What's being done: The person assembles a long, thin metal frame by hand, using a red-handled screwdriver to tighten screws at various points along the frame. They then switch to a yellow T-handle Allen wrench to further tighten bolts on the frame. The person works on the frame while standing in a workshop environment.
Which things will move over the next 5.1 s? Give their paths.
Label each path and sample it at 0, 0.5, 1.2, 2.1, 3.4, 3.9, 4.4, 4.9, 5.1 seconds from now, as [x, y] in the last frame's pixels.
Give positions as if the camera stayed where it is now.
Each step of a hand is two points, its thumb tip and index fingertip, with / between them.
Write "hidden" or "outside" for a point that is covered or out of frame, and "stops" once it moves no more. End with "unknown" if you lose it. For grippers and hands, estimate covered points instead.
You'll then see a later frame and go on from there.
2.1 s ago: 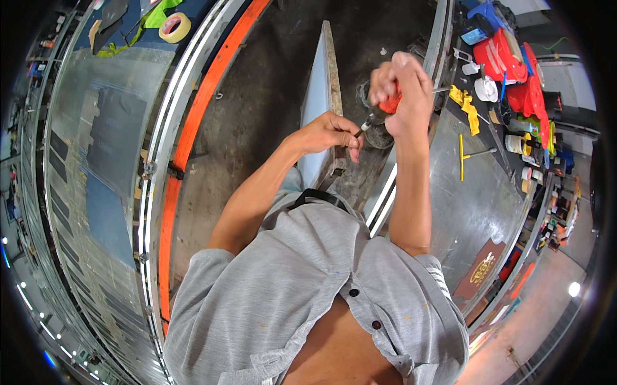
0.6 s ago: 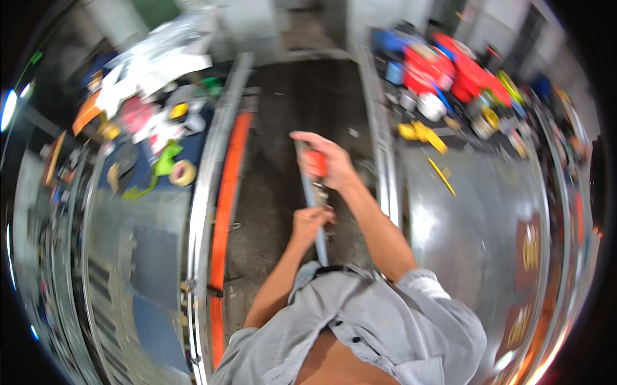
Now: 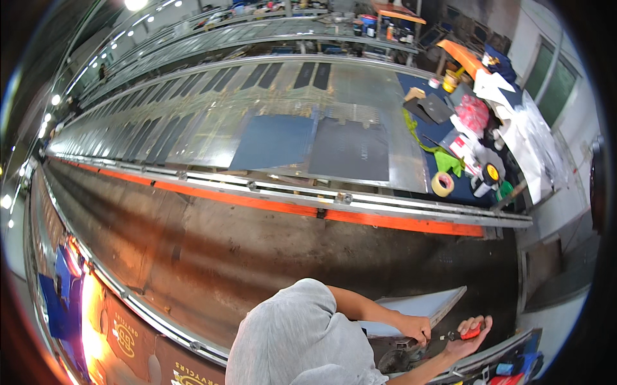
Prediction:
metal frame with mesh screen: [419, 311] [413, 314] [417, 311] [421, 326] [421, 324] [425, 321] [416, 320] stops
red-handled screwdriver: [459, 335] [466, 333] [463, 329] [460, 326] [463, 340] [466, 365] outside outside outside
left hand: [420, 346]/[419, 346] [422, 345]/[422, 345] [416, 344]/[412, 344] [412, 333]/[413, 332] [411, 331]/[414, 333] [408, 336]/[415, 336] [436, 316]/[432, 318] [419, 210]/[420, 209] [418, 206]/[418, 207]
right hand: [487, 328]/[486, 315] [494, 318]/[486, 315] [484, 321]/[486, 310] [489, 318]/[481, 315] [480, 340]/[483, 337] [475, 377]/[484, 369] outside outside outside

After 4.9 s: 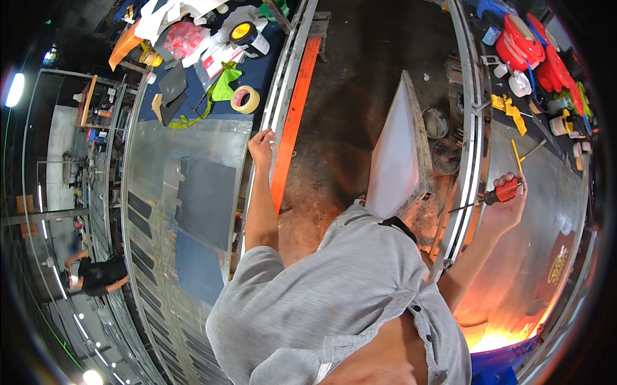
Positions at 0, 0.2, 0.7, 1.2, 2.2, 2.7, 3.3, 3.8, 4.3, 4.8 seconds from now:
red-handled screwdriver: [492, 196] [492, 194] [486, 190] [476, 185] [461, 184] [447, 186] [450, 186] [450, 189] [452, 181] [466, 218]
left hand: [272, 132]/[271, 129] [267, 132]/[269, 131] [263, 141]/[261, 140] [370, 185]/[372, 158] [415, 197]/[421, 174] [418, 202]/[426, 185] [418, 202]/[431, 187] [426, 203]/[423, 191] [424, 204]/[424, 191] [416, 210]/[423, 193]
right hand: [520, 189]/[518, 172] [520, 186]/[518, 169] [515, 182]/[511, 165] [504, 169]/[500, 169] [488, 168]/[483, 172] [436, 168]/[442, 165] [458, 199]/[449, 177] [447, 177]/[451, 181] [459, 192]/[460, 164] [478, 232]/[478, 212]

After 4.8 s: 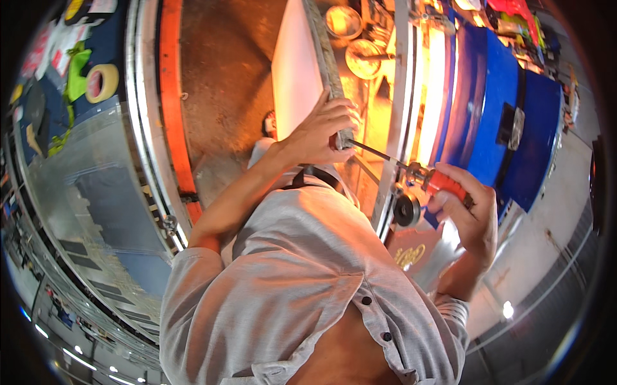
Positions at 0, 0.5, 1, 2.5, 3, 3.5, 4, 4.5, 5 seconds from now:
metal frame with mesh screen: [303, 77] [309, 88] [313, 89] [326, 88] [322, 87] [322, 88] [327, 84] [324, 45] [298, 35]
red-handled screwdriver: [424, 177] [447, 168] [435, 173] [431, 183] [425, 181] [433, 163] [440, 148] [478, 142] [370, 167]
left hand: [351, 153]/[357, 131] [351, 144]/[358, 137] [350, 148]/[354, 140] [347, 145]/[358, 137] [352, 146]/[362, 137] [379, 126]/[373, 131] [381, 125]/[371, 131] [359, 56]/[351, 67] outside
right hand: [442, 197]/[439, 169] [462, 200]/[458, 178] [448, 202]/[443, 181] [438, 209]/[436, 193] [435, 207]/[431, 198] [449, 188]/[442, 190] [452, 190]/[439, 170] [463, 166]/[469, 149] [358, 173]/[361, 163]

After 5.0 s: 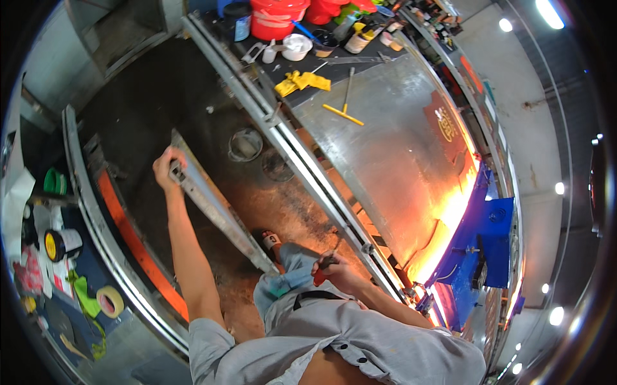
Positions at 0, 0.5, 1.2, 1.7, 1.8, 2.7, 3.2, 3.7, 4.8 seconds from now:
metal frame with mesh screen: [214, 204] [215, 185] [220, 212] [243, 209] [241, 208] [244, 204] [248, 204] [245, 203] [241, 189]
red-handled screwdriver: [325, 265] [306, 188] [298, 209] [286, 179] [287, 177] [313, 76] stops
yellow T-handle wrench: [345, 106] [345, 106] [345, 106] [345, 106] [345, 106] [345, 106] [359, 111] [333, 139] [227, 103]
left hand: [167, 151]/[182, 166] [149, 181]/[161, 187] [168, 129]/[174, 140] [219, 140]/[215, 136] [220, 143]/[212, 137] [258, 218]/[243, 209] [259, 215]/[243, 205] [255, 216]/[238, 209] [257, 201]/[236, 191]
right hand: [325, 270]/[323, 261] [300, 201]/[299, 189] [304, 224]/[299, 213] [293, 195]/[289, 182] [295, 190]/[290, 179] [354, 106]/[347, 95] [371, 126]/[371, 122] [331, 180]/[330, 188] [249, 142]/[255, 149]

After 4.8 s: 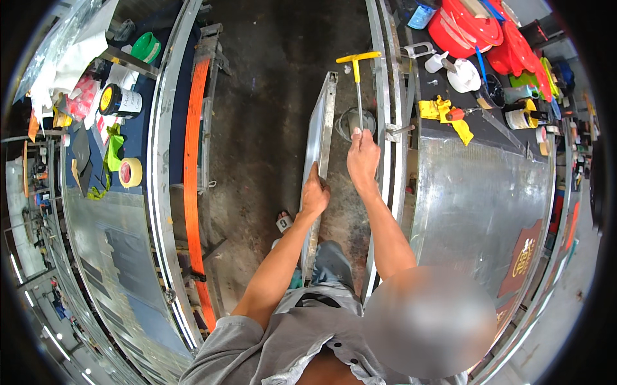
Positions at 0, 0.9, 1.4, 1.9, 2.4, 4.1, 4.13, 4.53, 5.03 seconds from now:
metal frame with mesh screen: [318, 164] [316, 161] [314, 161] [316, 158] [314, 158] [319, 162] [319, 157] [319, 162] [293, 168]
yellow T-handle wrench: [357, 77] [340, 90] [342, 86] [338, 89] [333, 87] [344, 87] [342, 81] [371, 102] [364, 104]
left hand: [323, 186]/[312, 162] [322, 188]/[312, 163] [319, 188]/[308, 164] [322, 188]/[311, 164] [322, 187]/[310, 163] [328, 188]/[319, 163] [328, 186]/[318, 161] [326, 192]/[315, 166] [292, 198]/[286, 170]
right hand: [355, 130]/[356, 140] [345, 135]/[349, 144] [342, 135]/[345, 145] [341, 136]/[344, 144] [340, 134]/[344, 144] [340, 130]/[342, 140] [339, 127]/[342, 137] [357, 150]/[350, 162] [342, 138]/[334, 152]

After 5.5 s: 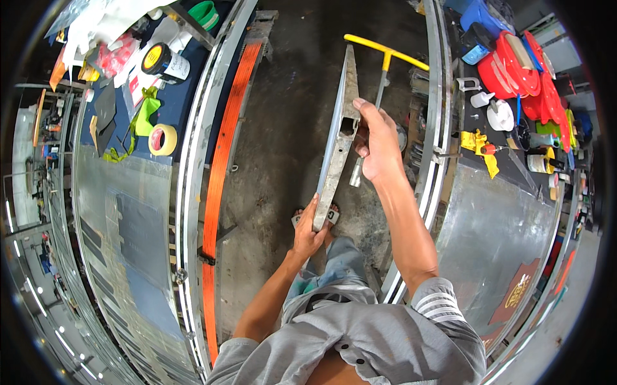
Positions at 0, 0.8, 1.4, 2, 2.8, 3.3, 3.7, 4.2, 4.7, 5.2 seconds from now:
metal frame with mesh screen: [338, 140] [333, 181] [343, 186] [348, 187] [348, 188] [349, 187] [350, 187] [350, 187] [351, 188] [340, 190]
yellow T-handle wrench: [385, 71] [400, 145] [475, 252] [428, 280] [450, 301] [462, 287] [452, 284] [502, 302] [536, 284] [426, 236]
left hand: [324, 223]/[315, 198] [343, 224]/[328, 192] [374, 186]/[375, 154] [389, 160]/[387, 122] [383, 169]/[380, 131] [377, 199]/[362, 158] [382, 202]/[368, 161] [381, 202]/[366, 162] [378, 209]/[367, 167] [352, 216]/[349, 190]
right hand: [359, 104]/[360, 115] [388, 200]/[377, 207] [471, 229]/[460, 232] [423, 248]/[416, 247] [455, 271]/[442, 266] [461, 257]/[443, 260] [460, 264]/[445, 264] [491, 266]/[477, 263] [534, 253]/[512, 263] [408, 257]/[403, 268]

